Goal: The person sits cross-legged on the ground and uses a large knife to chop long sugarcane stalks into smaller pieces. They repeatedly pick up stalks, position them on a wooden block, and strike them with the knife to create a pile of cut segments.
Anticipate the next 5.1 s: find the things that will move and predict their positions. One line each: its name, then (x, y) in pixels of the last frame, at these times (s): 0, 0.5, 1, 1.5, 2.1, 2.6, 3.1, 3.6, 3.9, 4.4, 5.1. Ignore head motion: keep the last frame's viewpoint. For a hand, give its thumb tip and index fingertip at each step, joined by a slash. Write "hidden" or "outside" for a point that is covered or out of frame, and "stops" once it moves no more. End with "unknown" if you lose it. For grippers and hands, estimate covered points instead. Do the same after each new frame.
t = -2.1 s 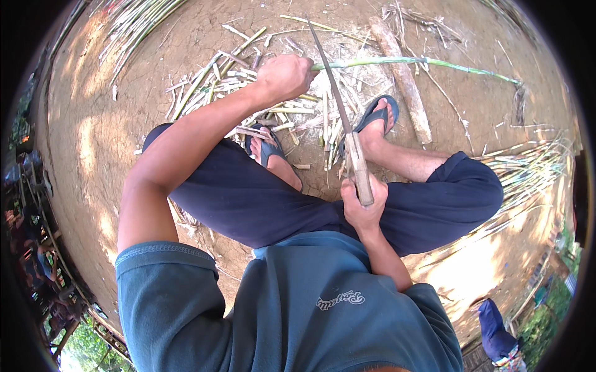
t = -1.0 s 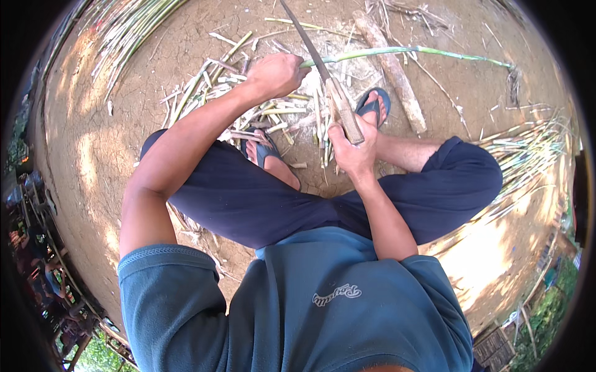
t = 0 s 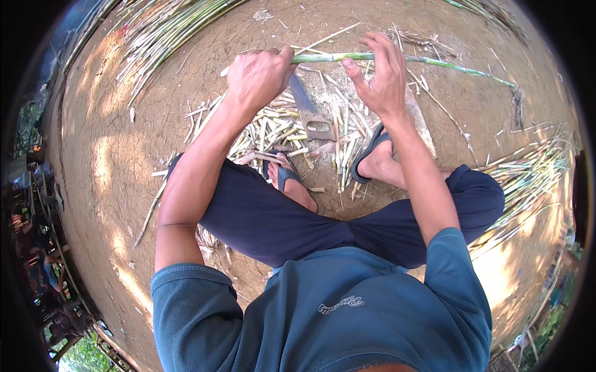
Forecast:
green cane stalk: (396, 58) (415, 67) (426, 104) (432, 112) (426, 94) (489, 129) (539, 232) (523, 194) hidden hidden hidden
short green cane piece: hidden (313, 70) (353, 110) (354, 126) (367, 121) (296, 72) (333, 142) (333, 164) (328, 170) (207, 78) (207, 68)
left hand: (293, 65)/(280, 61) (322, 77)/(314, 78) (351, 120)/(332, 110) (360, 126)/(342, 129) (367, 103)/(364, 125) (304, 77)/(303, 90) (330, 149)/(327, 145) (326, 171)/(324, 165) (318, 172)/(318, 164) (208, 104)/(201, 95) (226, 26)/(215, 9)
right hand: (344, 63)/(364, 44) (377, 53)/(383, 59) (421, 87)/(416, 87) (423, 99)/(417, 102) (424, 82)/(414, 86) (486, 132)/(479, 135) (535, 230)/(528, 226) (505, 197)/(499, 197) (476, 162)/(481, 159) (330, 126)/(335, 120) (316, 49)/(326, 39)

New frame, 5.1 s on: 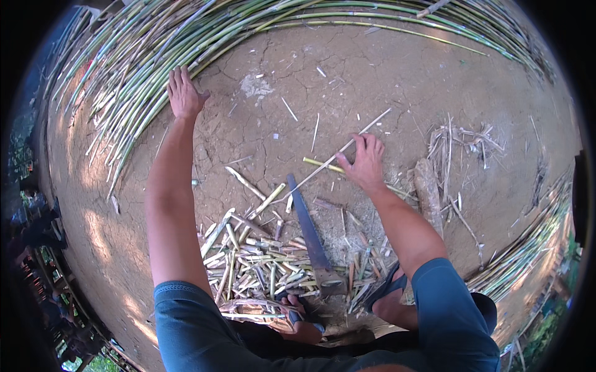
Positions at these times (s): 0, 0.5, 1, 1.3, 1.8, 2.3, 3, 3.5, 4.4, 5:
bunch of long green cane stalks: hidden (270, 19) (273, 18) (269, 18) (283, 16) (287, 24) (310, 98) (259, 263) outside (267, 371)
left hand: (206, 90)/(185, 65) (219, 43)/(205, 24) (227, 54)/(212, 38) (225, 52)/(211, 38) (222, 59)/(212, 41) (228, 66)/(223, 52) (251, 189)/(245, 183) (214, 360)/(208, 360) outside outside
right hand: (341, 154)/(356, 135) (341, 149)/(354, 135) (345, 147)/(356, 136) (345, 146)/(356, 135) (345, 145)/(356, 134) (346, 144)/(356, 134) (351, 135)/(361, 121) (293, 190)/(289, 207) outside outside

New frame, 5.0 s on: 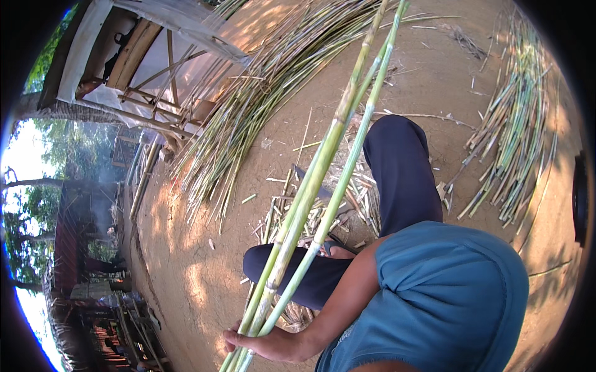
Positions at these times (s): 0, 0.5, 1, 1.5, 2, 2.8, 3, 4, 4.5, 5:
bunch of long green cane stalks: (289, 256) (300, 112) (335, 107) (315, 128) stops
long pale green cane stalk: hidden hidden hidden (313, 125) (313, 125) (320, 135) (326, 128) (311, 120) (315, 126) (346, 132)
short wooden log: (383, 133) (383, 133) (383, 133) (383, 133) (383, 133) (383, 133) (383, 133) (428, 110) (401, 113) (340, 146)
left hand: outside (245, 200)/(240, 197) (336, 130)/(320, 118) (282, 206)/(276, 202) (269, 183)/(261, 177) (268, 193)/(264, 192) (277, 189)/(273, 190) (254, 175)/(241, 182) (261, 182)/(253, 188) (299, 185)/(295, 181)
right hand: (224, 329)/(236, 346) (333, 28)/(337, 36) (373, 86)/(377, 77) (374, 169)/(373, 161) (364, 190)/(359, 177) (351, 218)/(344, 206) (347, 219)/(344, 213) (434, 142)/(445, 134) (437, 148)/(440, 134) (373, 176)/(373, 166)

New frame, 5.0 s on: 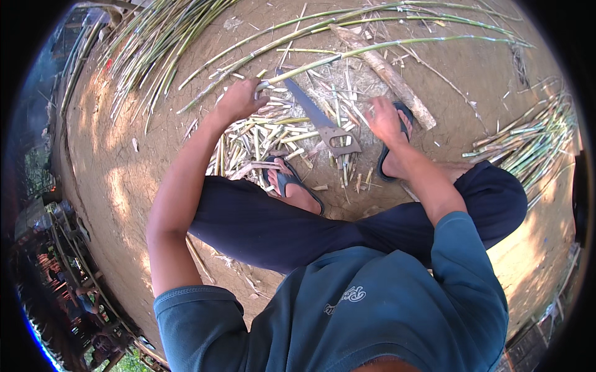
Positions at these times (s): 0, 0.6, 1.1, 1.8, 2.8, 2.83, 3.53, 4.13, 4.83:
hand saw with wooden handle: (315, 113) (322, 117) (378, 157) (340, 140) (329, 116) (330, 118) (346, 142) (331, 113) (353, 158)
long pale green cane stalk: (363, 49) (384, 39) (392, 51) (392, 53) (407, 67) (406, 66) (396, 65) (400, 68) (395, 68)
left hand: (267, 94)/(260, 86) (256, 83)/(255, 79) (281, 93)/(275, 86) (300, 91)/(290, 89) (306, 107)/(299, 105) (305, 108)/(299, 105) (301, 98)/(296, 100) (302, 102)/(297, 102) (299, 108)/(294, 107)
right hand: (366, 115)/(371, 103) (336, 163)/(340, 152) (370, 232)/(376, 234) (346, 186)/(354, 194) (342, 161)/(347, 167) (342, 161)/(347, 167) (355, 189)/(359, 192) (344, 155)/(345, 155) (364, 212)/(365, 208)

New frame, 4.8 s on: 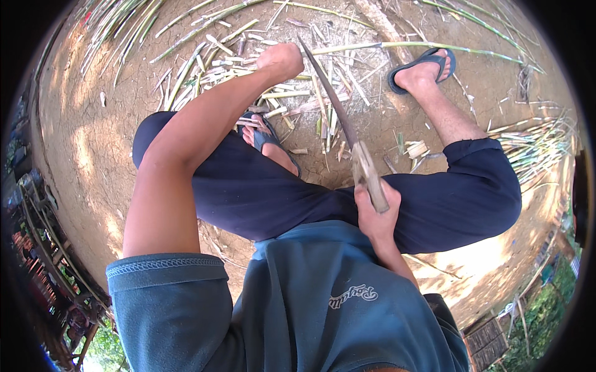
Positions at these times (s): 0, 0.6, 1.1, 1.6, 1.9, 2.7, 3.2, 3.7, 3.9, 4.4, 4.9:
hand saw with wooden handle: (346, 125) (332, 84) (328, 77) (331, 71) (335, 71) (330, 94) (334, 100) (339, 116) (328, 95) (332, 101) (337, 113)
long pale green cane stalk: (405, 44) (412, 42) (414, 50) (414, 50) (417, 45) (400, 32) stops
left hand: (292, 62)/(286, 61) (297, 58)/(291, 56) (308, 72)/(297, 70) (312, 62)/(301, 56) (321, 68)/(308, 63) (304, 58)/(287, 63) (305, 61)/(288, 63) (294, 58)/(277, 61) (295, 61)/(278, 64) (297, 57)/(281, 59) (296, 62)/(281, 62)
right hand: (357, 186)/(357, 182) (342, 132)/(344, 135) (340, 125)/(342, 131) (340, 116)/(342, 122) (343, 116)/(346, 123) (344, 145)/(346, 147) (348, 155)/(352, 158) (353, 165)/(358, 171) (345, 147)/(352, 152) (349, 155)/(354, 159) (352, 167)/(355, 170)

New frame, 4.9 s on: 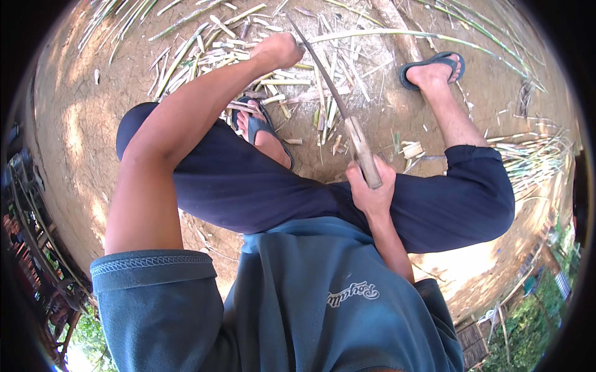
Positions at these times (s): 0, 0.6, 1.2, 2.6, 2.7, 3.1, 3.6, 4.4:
hand saw with wooden handle: (340, 104) (338, 80) (338, 90) (342, 90) (342, 88) (336, 72) (337, 85) (345, 99)
left hand: (299, 50)/(284, 49) (306, 44)/(287, 46) (305, 48)/(287, 49) (302, 42)/(288, 39) (302, 40)/(288, 37) (309, 47)/(292, 45) (301, 42)/(283, 42) (303, 39)/(285, 38)
right hand: (351, 161)/(354, 164) (351, 138)/(355, 144) (349, 148)/(355, 155) (354, 147)/(358, 152) (355, 147)/(358, 151) (350, 133)/(357, 141) (352, 147)/(356, 152) (355, 158)/(359, 164)

